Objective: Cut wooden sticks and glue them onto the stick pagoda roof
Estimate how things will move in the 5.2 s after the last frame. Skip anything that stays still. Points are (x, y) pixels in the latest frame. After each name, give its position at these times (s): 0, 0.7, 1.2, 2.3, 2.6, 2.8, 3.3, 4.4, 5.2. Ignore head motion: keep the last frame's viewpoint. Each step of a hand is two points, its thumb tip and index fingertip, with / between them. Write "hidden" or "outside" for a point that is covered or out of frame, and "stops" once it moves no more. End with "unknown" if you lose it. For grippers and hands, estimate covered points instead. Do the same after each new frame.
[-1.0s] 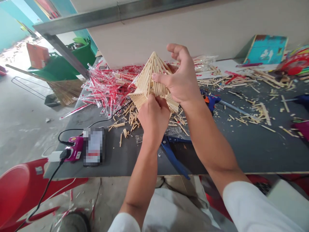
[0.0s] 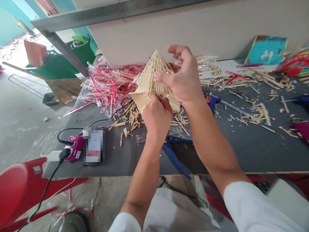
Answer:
blue-handled cutters: (173, 150) (173, 150) (173, 150) (173, 150) (173, 150) (173, 150) (173, 150) (173, 150) (184, 143)
thin wooden stick: (152, 84) (152, 84) (170, 120) (171, 124) (171, 126) (170, 126) (167, 126) (174, 123) (174, 121)
left hand: (160, 97)/(162, 101) (158, 99)/(163, 103) (168, 132)/(167, 133) (168, 130)/(167, 132) (168, 130)/(167, 133) (167, 129)/(166, 133) (172, 131)/(172, 127) (161, 129)/(166, 127) (159, 130)/(163, 128)
right hand: (152, 75)/(163, 44) (157, 72)/(167, 50) (191, 104)/(187, 104) (174, 128)/(172, 127) (173, 129)/(173, 128) (172, 130)/(171, 129) (178, 128)/(175, 128) (186, 130)/(183, 127) (192, 153)/(188, 140)

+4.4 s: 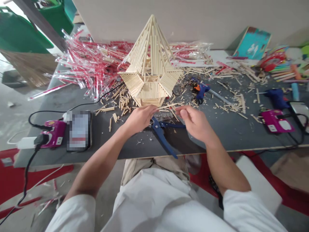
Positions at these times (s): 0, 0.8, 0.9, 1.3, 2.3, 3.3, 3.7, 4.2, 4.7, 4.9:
blue-handled cutters: (163, 133) (174, 126) (180, 124) (177, 124) (173, 125) (170, 121) (173, 123) (181, 127) (175, 128) (178, 129)
thin wooden stick: (167, 107) (167, 104) (166, 104) (169, 106) (166, 111) (163, 113) (161, 111) (160, 111) (155, 99) (150, 76)
left hand: (153, 113)/(158, 111) (151, 114)/(155, 112) (151, 115)/(155, 113) (153, 117)/(158, 115) (152, 118)/(159, 117) (154, 118)/(158, 118) (155, 120)/(160, 120) (154, 115)/(158, 112) (153, 102)/(153, 98) (146, 79)/(146, 79)
right hand: (177, 114)/(174, 112) (181, 136)/(178, 125) (184, 136)/(181, 127) (176, 138)/(175, 131) (172, 137)/(171, 129) (174, 131)/(171, 137) (176, 133)/(176, 141) (185, 135)/(189, 138) (175, 135)/(186, 121) (181, 126)/(186, 117)

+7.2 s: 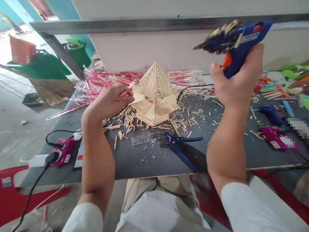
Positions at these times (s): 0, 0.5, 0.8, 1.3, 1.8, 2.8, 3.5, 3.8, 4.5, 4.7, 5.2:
blue hot glue gun with orange trigger: (237, 43) (195, 65) (192, 68) (188, 70) (191, 68) (203, 60) (199, 65) (194, 70) (190, 72) (190, 72) (191, 70)
left hand: (133, 99)/(131, 99) (134, 101)/(132, 101) (132, 101)/(130, 101) (133, 101)/(129, 101) (132, 100)/(130, 100) (162, 100)/(166, 98) (163, 117)/(164, 116) (121, 100)/(121, 97) (113, 98)/(107, 106) (110, 100)/(109, 105) (112, 99)/(109, 103)
right hand: (215, 64)/(228, 56) (191, 79)/(194, 63) (191, 79)/(192, 64) (192, 81)/(187, 64) (194, 80)/(190, 64) (196, 76)/(201, 69) (194, 80)/(197, 66) (195, 83)/(192, 71) (194, 83)/(187, 68) (195, 84)/(187, 70) (196, 80)/(188, 66)

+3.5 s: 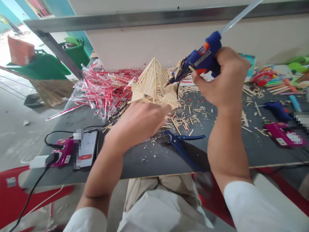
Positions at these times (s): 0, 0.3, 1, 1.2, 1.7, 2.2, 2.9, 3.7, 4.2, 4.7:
blue hot glue gun with orange trigger: (200, 59) (196, 65) (191, 67) (191, 67) (193, 65) (193, 63) (196, 59) (196, 56) stops
thin wooden stick: hidden hidden (105, 95) (105, 95) (105, 95) (105, 95) (107, 96) (112, 93) stops
left hand: (163, 116)/(164, 114) (119, 98)/(120, 96) (112, 97)/(106, 105) (109, 99)/(108, 104) (110, 98)/(107, 103) (109, 99)/(107, 105) (114, 101)/(105, 105) (112, 95)/(114, 101) (113, 97)/(115, 103) (114, 97)/(111, 105)
right hand: (196, 75)/(198, 61) (196, 78)/(193, 66) (196, 79)/(188, 63) (197, 80)/(188, 65) (198, 76)/(189, 61) (198, 74)/(191, 57) (197, 73)/(196, 51) (197, 69)/(195, 50) (198, 67)/(197, 51) (199, 66)/(198, 49)

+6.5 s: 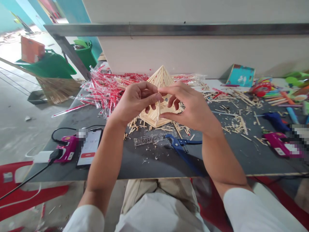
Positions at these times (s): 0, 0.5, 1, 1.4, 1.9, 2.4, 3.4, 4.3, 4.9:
thin wooden stick: (159, 104) (166, 94) (167, 89) (165, 90) (166, 91) (166, 90) (165, 91) (165, 91) (167, 89)
left hand: (161, 96)/(157, 96) (159, 97)/(158, 97) (155, 96)/(156, 91) (155, 96)/(158, 86) (160, 94)/(164, 83) (164, 91)/(166, 81) (163, 95)/(166, 84) (162, 96)/(165, 93) (163, 103)/(163, 93)
right hand: (162, 115)/(155, 93) (165, 107)/(164, 85) (166, 102)/(166, 79) (165, 103)/(163, 80) (166, 103)/(163, 81) (164, 105)/(164, 76) (166, 103)/(163, 82) (164, 105)/(162, 83) (165, 103)/(166, 81)

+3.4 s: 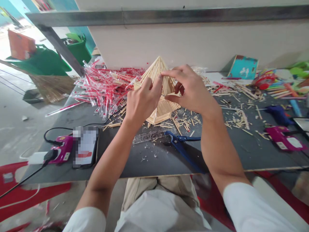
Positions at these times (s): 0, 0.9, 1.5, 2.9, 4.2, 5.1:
left hand: (160, 89)/(164, 77) (159, 91)/(163, 88) (161, 98)/(160, 88) (160, 98)/(161, 86) (155, 87)/(150, 70) (165, 95)/(151, 70)
right hand: (164, 98)/(160, 75) (162, 100)/(159, 77) (162, 98)/(163, 73) (164, 98)/(162, 73) (162, 98)/(156, 77) (165, 82)/(169, 66)

